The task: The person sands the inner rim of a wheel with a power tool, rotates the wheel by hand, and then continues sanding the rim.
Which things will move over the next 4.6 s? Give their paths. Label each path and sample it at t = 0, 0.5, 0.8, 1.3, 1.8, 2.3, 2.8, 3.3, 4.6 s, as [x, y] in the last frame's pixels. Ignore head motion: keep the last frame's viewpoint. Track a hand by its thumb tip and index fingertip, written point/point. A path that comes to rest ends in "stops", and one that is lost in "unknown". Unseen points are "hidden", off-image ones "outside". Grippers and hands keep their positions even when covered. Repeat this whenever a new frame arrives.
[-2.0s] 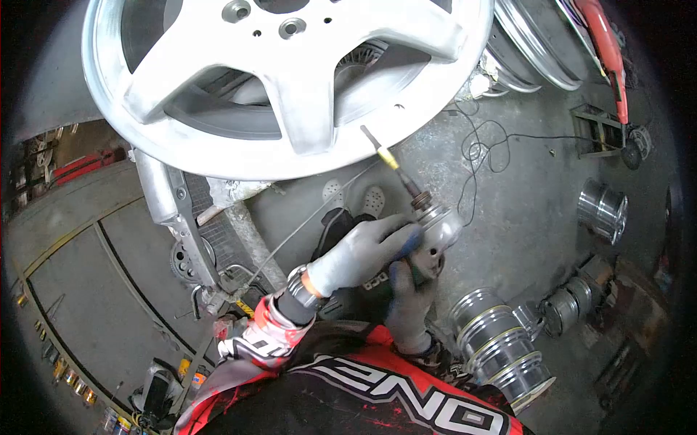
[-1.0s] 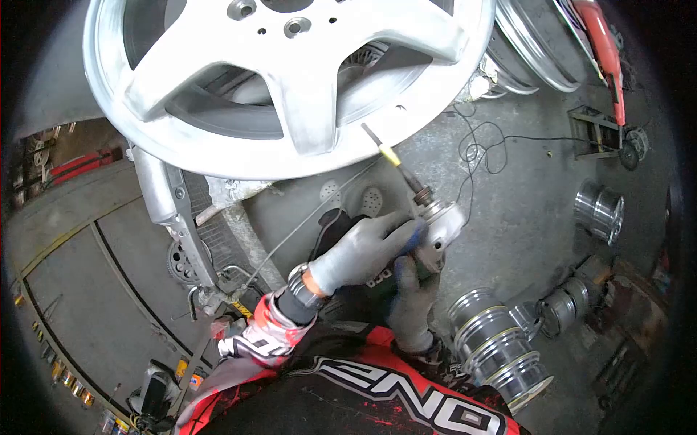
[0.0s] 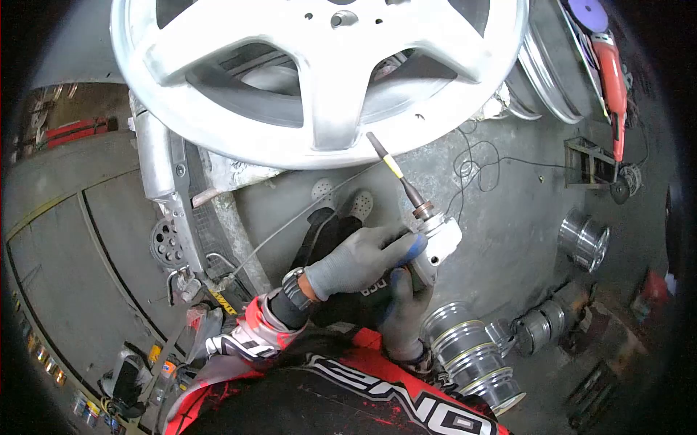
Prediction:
green and silver angle grinder with sanding bit: [432, 245] [432, 248] [437, 246] [463, 232] [435, 238] [430, 235] [423, 237] [416, 240] [459, 210]
left hand: [412, 256]/[411, 241] [400, 261]/[408, 247] [406, 259]/[416, 240] [432, 244]/[448, 219] [402, 255]/[412, 236] [392, 251]/[412, 227] [388, 246]/[401, 229] [379, 248]/[392, 230] [420, 223]/[439, 192]
right hand: [391, 268]/[411, 246] [391, 272]/[402, 251] [396, 269]/[415, 245] [439, 246]/[441, 225] [396, 263]/[414, 237] [383, 259]/[406, 235] [370, 260]/[406, 237] [365, 256]/[404, 237] [419, 225]/[453, 209]

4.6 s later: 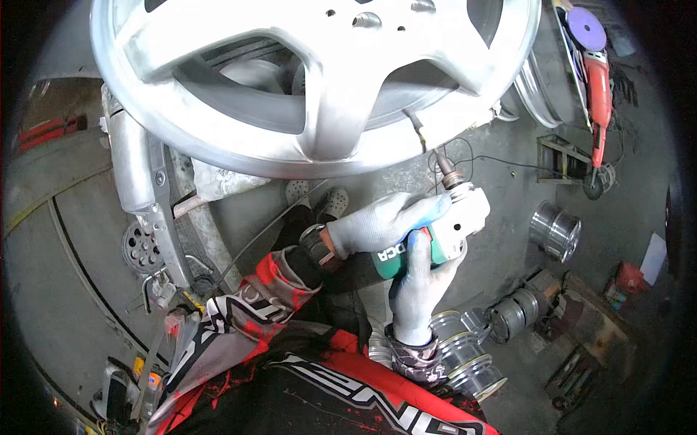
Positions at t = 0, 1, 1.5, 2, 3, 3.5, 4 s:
green and silver angle grinder with sanding bit: [455, 220] [413, 240] [421, 240] [442, 235] [416, 245] [402, 250] [400, 251]
left hand: [416, 232]/[435, 201] [392, 243]/[397, 230] [395, 249]/[408, 225] [405, 243]/[430, 220] [377, 256]/[398, 237] [387, 256]/[384, 247] [375, 253]/[388, 240]
right hand: [418, 234]/[449, 218] [362, 260]/[411, 236] [373, 255]/[416, 234] [411, 244]/[410, 227] [375, 261]/[381, 241] [358, 269]/[371, 251] [370, 271]/[378, 248]

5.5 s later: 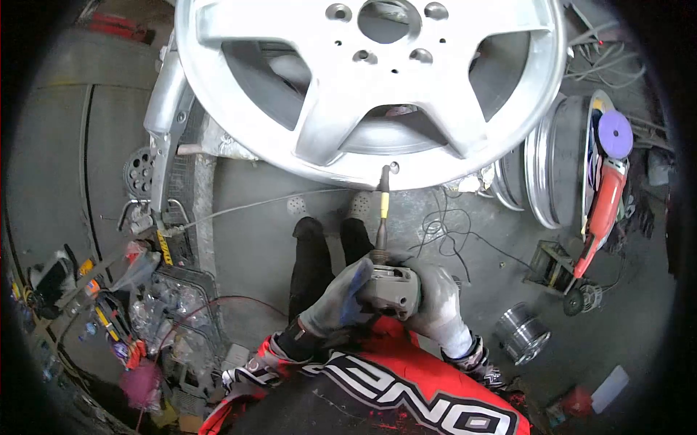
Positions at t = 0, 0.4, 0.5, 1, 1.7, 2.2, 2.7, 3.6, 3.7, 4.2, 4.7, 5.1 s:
green and silver angle grinder with sanding bit: [389, 287] [386, 282] [375, 284] [357, 285] [344, 284] [347, 284] [330, 283] [333, 286] [338, 279] [339, 278] [365, 267] [368, 267]
left hand: [361, 255]/[396, 264] [358, 252]/[400, 252] [348, 252]/[389, 252] [323, 253]/[367, 247] [315, 255]/[358, 248] [314, 252]/[360, 250] [297, 252]/[341, 245] [298, 253]/[346, 250] [304, 247]/[349, 245] [303, 244]/[349, 241] [332, 235]/[374, 234] [334, 234]/[376, 234]
right hand: [393, 299]/[406, 261] [388, 291]/[401, 256] [377, 291]/[391, 257] [362, 292]/[375, 260] [352, 290]/[362, 257] [353, 291]/[365, 258] [341, 291]/[351, 256] [347, 298]/[350, 257] [352, 291]/[356, 250] [356, 293]/[357, 250] [375, 282]/[383, 241] [378, 284]/[385, 241]

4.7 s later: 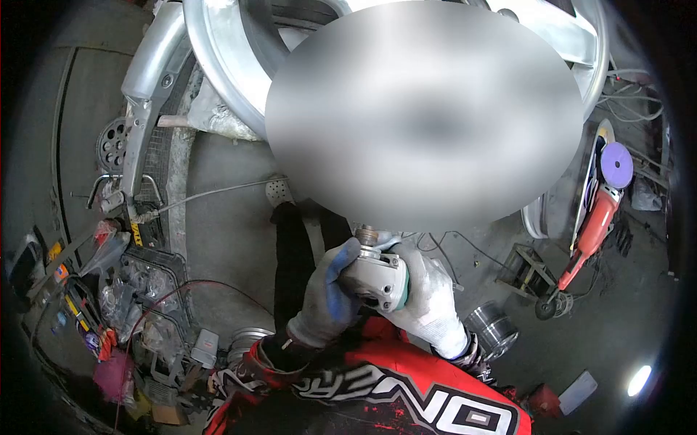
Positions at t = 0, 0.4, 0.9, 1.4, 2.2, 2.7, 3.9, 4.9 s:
green and silver angle grinder with sanding bit: [375, 275] [378, 275] [363, 277] [358, 281] [355, 286] [346, 288] [382, 291] [413, 288]
left hand: [342, 238]/[385, 238] [346, 239]/[389, 239] [328, 239]/[371, 234] [323, 247]/[368, 244] [320, 251]/[367, 243] [315, 257]/[358, 243] [361, 261]/[397, 253] [394, 255]/[428, 251]
right hand: [381, 290]/[396, 247] [385, 292]/[398, 248] [372, 291]/[382, 248] [366, 293]/[379, 253] [364, 296]/[377, 259] [361, 297]/[369, 257] [386, 297]/[405, 269] [416, 295]/[435, 263]

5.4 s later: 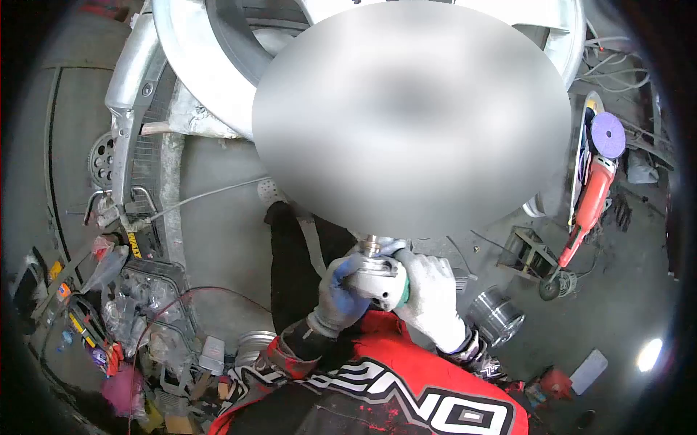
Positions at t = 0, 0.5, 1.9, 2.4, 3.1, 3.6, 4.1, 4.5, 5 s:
green and silver angle grinder with sanding bit: [378, 278] [338, 274] [417, 270] [348, 276] [448, 261] [375, 264] [441, 252] [393, 257] [431, 252]
left hand: [349, 252]/[388, 242] [304, 252]/[341, 227] [395, 249]/[426, 232] [312, 258]/[348, 232] [424, 233]/[454, 225] [337, 238]/[377, 220] [406, 221]/[440, 213] [351, 225]/[389, 215] [395, 222]/[427, 213]
right hand: [386, 287]/[400, 250] [367, 277]/[362, 242] [421, 273]/[433, 242] [370, 277]/[366, 242] [443, 270]/[458, 237] [388, 275]/[392, 231] [438, 271]/[453, 227] [402, 269]/[406, 225] [432, 270]/[445, 228]

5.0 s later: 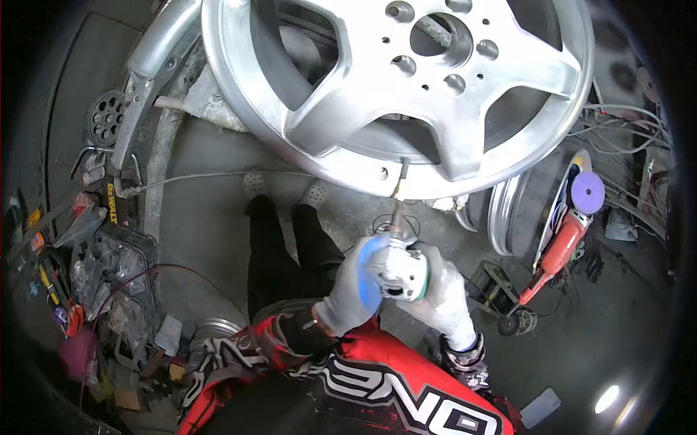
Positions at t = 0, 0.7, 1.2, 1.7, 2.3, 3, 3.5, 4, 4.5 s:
green and silver angle grinder with sanding bit: [400, 270] [381, 270] [404, 270] [369, 319] [425, 328] [392, 419] [419, 403] [455, 388] [542, 321]
silver five-spoke alloy wheel: [440, 41] [440, 41] [440, 41] [440, 41] [440, 41] [440, 41] [440, 41] [439, 39] [409, 33]
left hand: [372, 238]/[402, 235] [353, 238]/[383, 230] [381, 238]/[409, 233] [324, 290]/[361, 281] [217, 209]/[256, 186] [302, 408]/[336, 357] [260, 262]/[271, 229] [276, 174]/[277, 154] [221, 83]/[224, 72]
right hand: [398, 286]/[415, 251] [390, 283]/[400, 244] [411, 284]/[421, 245] [370, 336]/[385, 300] [395, 349]/[439, 310] outside/[442, 411] [431, 424]/[447, 382] [464, 402]/[475, 366] [556, 342]/[557, 287]

